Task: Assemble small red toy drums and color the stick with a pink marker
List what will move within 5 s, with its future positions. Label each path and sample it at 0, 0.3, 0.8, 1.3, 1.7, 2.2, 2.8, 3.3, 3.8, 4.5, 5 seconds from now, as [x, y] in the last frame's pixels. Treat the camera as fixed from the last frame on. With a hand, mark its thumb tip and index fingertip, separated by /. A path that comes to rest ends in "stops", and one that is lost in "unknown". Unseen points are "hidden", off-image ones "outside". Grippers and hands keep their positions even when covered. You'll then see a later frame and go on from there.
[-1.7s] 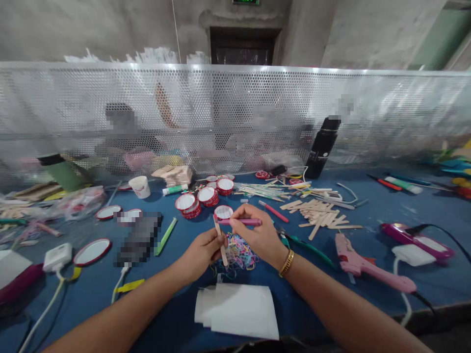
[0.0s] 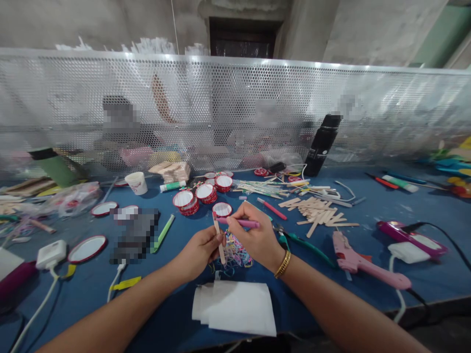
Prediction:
pink marker pen: [239, 223] [239, 222] [239, 215] [241, 218] [240, 218] [242, 213] [241, 217] stops
right hand: [231, 217]/[236, 226] [231, 217]/[236, 226] [233, 215]/[233, 215] [235, 213]/[240, 225] [234, 213]/[238, 226] [235, 210]/[233, 214] [236, 211]/[240, 219] [235, 213]/[238, 222] stops

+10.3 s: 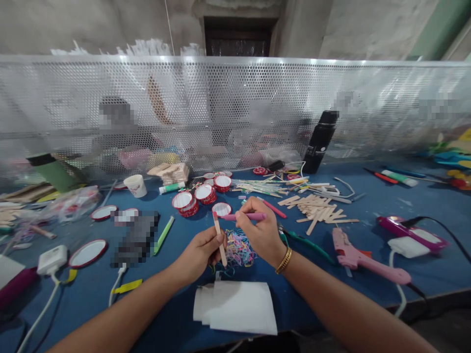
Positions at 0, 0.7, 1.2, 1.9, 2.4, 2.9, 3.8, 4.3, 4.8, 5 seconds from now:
pink marker pen: [242, 217] [243, 219] [240, 220] [241, 219] [241, 219] [242, 219] [224, 214] [232, 217] stops
left hand: [231, 232]/[225, 247] [231, 233]/[225, 247] [232, 233]/[225, 248] [232, 233]/[225, 248] [232, 233]/[225, 247] [230, 232]/[224, 246] [225, 228]/[218, 239] [223, 226]/[219, 238] stops
right hand: [239, 213]/[243, 221] [239, 214]/[243, 224] [236, 216]/[241, 226] [237, 215]/[241, 225] [237, 214]/[240, 224] [238, 214]/[242, 223] [220, 212]/[224, 218] [225, 215]/[225, 217] [227, 214]/[229, 221] [229, 213]/[231, 220]

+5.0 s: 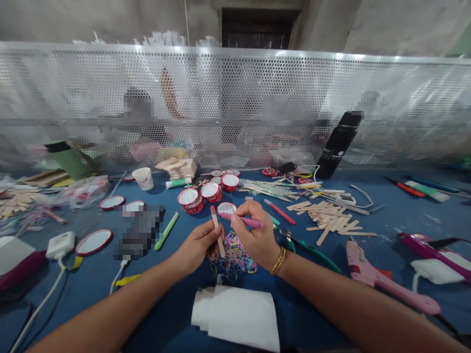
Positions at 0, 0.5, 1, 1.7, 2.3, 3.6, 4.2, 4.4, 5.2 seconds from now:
pink marker pen: [241, 220] [240, 221] [239, 221] [245, 217] [246, 218] [236, 225] [236, 231] stops
right hand: [235, 216]/[237, 223] [235, 216]/[237, 224] [234, 216]/[236, 224] [237, 213]/[239, 218] [237, 213]/[239, 220] [231, 220]/[232, 228] [229, 225]/[232, 233] stops

